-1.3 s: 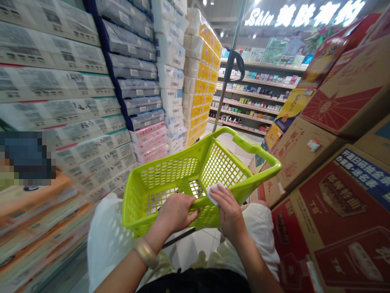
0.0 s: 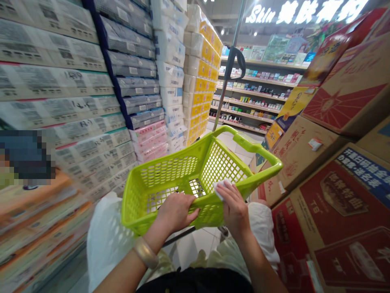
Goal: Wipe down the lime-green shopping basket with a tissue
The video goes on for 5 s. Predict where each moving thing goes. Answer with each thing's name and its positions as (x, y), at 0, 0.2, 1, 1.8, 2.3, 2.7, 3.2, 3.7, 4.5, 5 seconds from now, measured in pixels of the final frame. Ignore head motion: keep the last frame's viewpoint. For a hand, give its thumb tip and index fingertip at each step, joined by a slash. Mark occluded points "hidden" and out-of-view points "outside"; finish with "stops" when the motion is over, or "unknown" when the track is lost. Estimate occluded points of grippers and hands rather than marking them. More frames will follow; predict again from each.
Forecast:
white tissue: (220, 188) (215, 189) (221, 186) (228, 182) (222, 186) (222, 187) (228, 185) (241, 178) (244, 171) (247, 171)
left hand: (197, 209)/(194, 206) (198, 209)/(194, 206) (198, 209)/(194, 206) (198, 208)/(193, 205) (198, 209)/(193, 205) (198, 208)/(193, 205) (198, 209)/(193, 205) (197, 206)/(192, 204) (192, 197)/(185, 197) (186, 191)/(178, 192)
right hand: (223, 198)/(212, 189) (220, 199)/(208, 191) (223, 196)/(212, 189) (229, 193)/(218, 185) (230, 195)/(217, 187) (230, 196)/(217, 188) (231, 196)/(219, 187) (239, 189)/(228, 181) (245, 181)/(234, 173) (246, 181)/(235, 172)

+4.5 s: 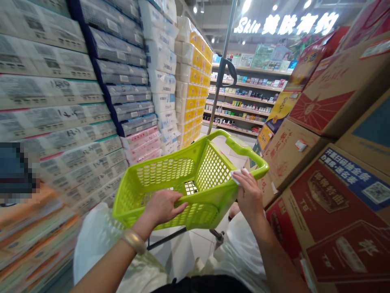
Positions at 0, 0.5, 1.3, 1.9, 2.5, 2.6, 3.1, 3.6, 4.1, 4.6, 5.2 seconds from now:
lime-green shopping basket cart: (186, 184) (187, 183) (188, 181) (193, 183) (195, 185) (196, 185) (198, 181) (199, 178) stops
white tissue: (237, 175) (239, 174) (248, 176) (239, 185) (263, 188) (242, 191) (253, 194) (258, 196) (246, 202) (224, 209) (244, 200)
left hand: (186, 203)/(180, 204) (180, 197)/(172, 199) (224, 198)/(223, 184) (213, 196)/(215, 189) (216, 200)/(218, 194) (216, 200)/(219, 194) (211, 190)/(213, 192) (199, 180)/(200, 190) (227, 218)/(226, 191) (225, 216)/(224, 196) (222, 216)/(221, 201)
right hand: (238, 185)/(227, 177) (239, 184)/(228, 176) (247, 187)/(236, 178) (246, 195)/(233, 186) (261, 200)/(252, 189) (250, 202)/(238, 193) (260, 204)/(249, 195) (259, 210)/(251, 201) (250, 215)/(241, 205) (235, 223)/(223, 216) (245, 216)/(241, 207)

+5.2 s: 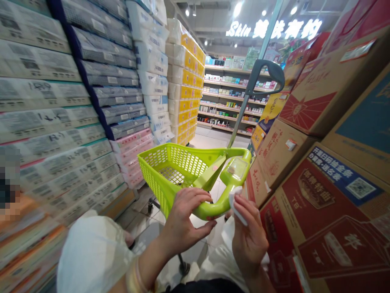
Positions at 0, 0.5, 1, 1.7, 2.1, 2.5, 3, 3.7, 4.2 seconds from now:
lime-green shopping basket cart: (190, 178) (188, 177) (185, 177) (185, 178) (184, 178) (184, 178) (183, 175) (180, 168) (175, 167)
white tissue: (236, 202) (215, 212) (216, 191) (224, 203) (216, 206) (220, 199) (205, 205) (203, 184) (185, 172)
left hand: (214, 219)/(213, 203) (212, 218)/(210, 206) (207, 217)/(205, 208) (195, 212)/(200, 210) (191, 208)/(201, 212) (186, 206)/(198, 212) (162, 201)/(178, 212) (195, 207)/(179, 196) (190, 203)/(176, 197)
right hand: (237, 217)/(232, 209) (221, 225)/(214, 216) (219, 203)/(207, 203) (223, 222)/(215, 216) (218, 224)/(209, 210) (220, 215)/(210, 204) (217, 212)/(204, 203) (210, 192)/(198, 184) (192, 170)/(188, 178)

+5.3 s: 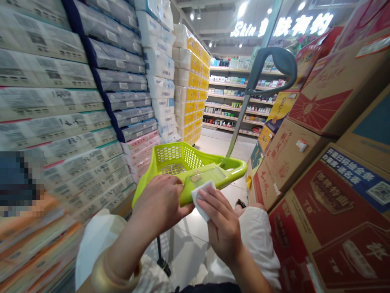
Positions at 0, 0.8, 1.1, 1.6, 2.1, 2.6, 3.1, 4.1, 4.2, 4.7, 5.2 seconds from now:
white tissue: (202, 198) (196, 188) (192, 186) (197, 179) (222, 173) (207, 181) (192, 175) (215, 185) (202, 193) (215, 186) (231, 177)
left hand: (192, 202)/(183, 195) (194, 203)/(184, 196) (194, 202)/(184, 197) (193, 204)/(182, 197) (190, 206)/(179, 198) (189, 207)/(178, 198) (190, 206)/(176, 204) (187, 206)/(173, 204) (187, 206)/(173, 203) (184, 209)/(172, 204) (173, 211)/(164, 206)
right hand: (213, 208)/(201, 197) (207, 197)/(194, 189) (203, 191)/(189, 185) (206, 185)/(192, 181) (224, 179)/(214, 172) (214, 187)/(203, 180) (198, 176)/(188, 179) (220, 195)/(208, 185) (212, 203)/(198, 194) (224, 194)/(213, 185) (233, 187)/(224, 178)

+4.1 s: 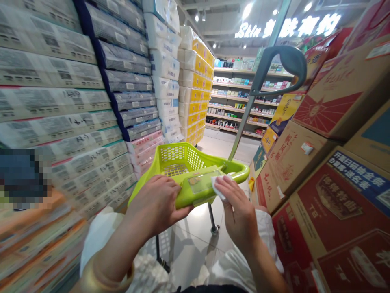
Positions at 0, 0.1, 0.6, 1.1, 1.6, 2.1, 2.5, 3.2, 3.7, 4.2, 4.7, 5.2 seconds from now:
lime-green shopping basket cart: (185, 171) (185, 171) (185, 171) (185, 173) (184, 165) (177, 158) (167, 155) (171, 161) (173, 163) (176, 166) (177, 169) (175, 170)
white tissue: (219, 186) (207, 193) (219, 186) (235, 178) (206, 180) (214, 168) (207, 165) (213, 168) (205, 181) (207, 184) (217, 184) (209, 197)
left hand: (191, 206)/(177, 204) (191, 206)/(177, 203) (188, 208)/(176, 204) (177, 210)/(168, 205) (186, 197)/(182, 171) (192, 185)/(190, 165) (191, 181)/(187, 162) (194, 186)/(190, 166) (189, 193)/(187, 171) (183, 199)/(184, 175) (181, 203)/(184, 174) (202, 202)/(202, 188)
right hand: (224, 196)/(212, 185) (216, 204)/(202, 194) (228, 195)/(217, 185) (237, 188)/(228, 178) (215, 189)/(203, 179) (218, 177)/(207, 169) (211, 174)/(202, 164) (213, 176)/(203, 168) (213, 189)/(203, 180) (214, 192)/(203, 184) (220, 197)/(209, 184) (217, 209)/(206, 197)

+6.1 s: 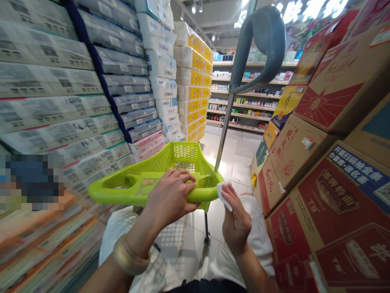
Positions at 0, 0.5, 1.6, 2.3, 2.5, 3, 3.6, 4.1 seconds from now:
white tissue: (223, 193) (229, 193) (220, 181) (229, 204) (229, 205) (219, 202) (213, 197) (211, 204)
left hand: (197, 202)/(195, 193) (196, 205)/(194, 194) (192, 208)/(191, 197) (191, 209)/(190, 199) (191, 210)/(190, 199) (192, 208)/(191, 197) (198, 217)/(190, 203) (186, 216)/(182, 208)
right hand: (224, 204)/(220, 192) (231, 197)/(229, 187) (226, 185)/(218, 184) (229, 209)/(224, 201) (230, 205)/(226, 198) (225, 210)/(217, 203) (219, 200)/(208, 197) (218, 211)/(209, 208)

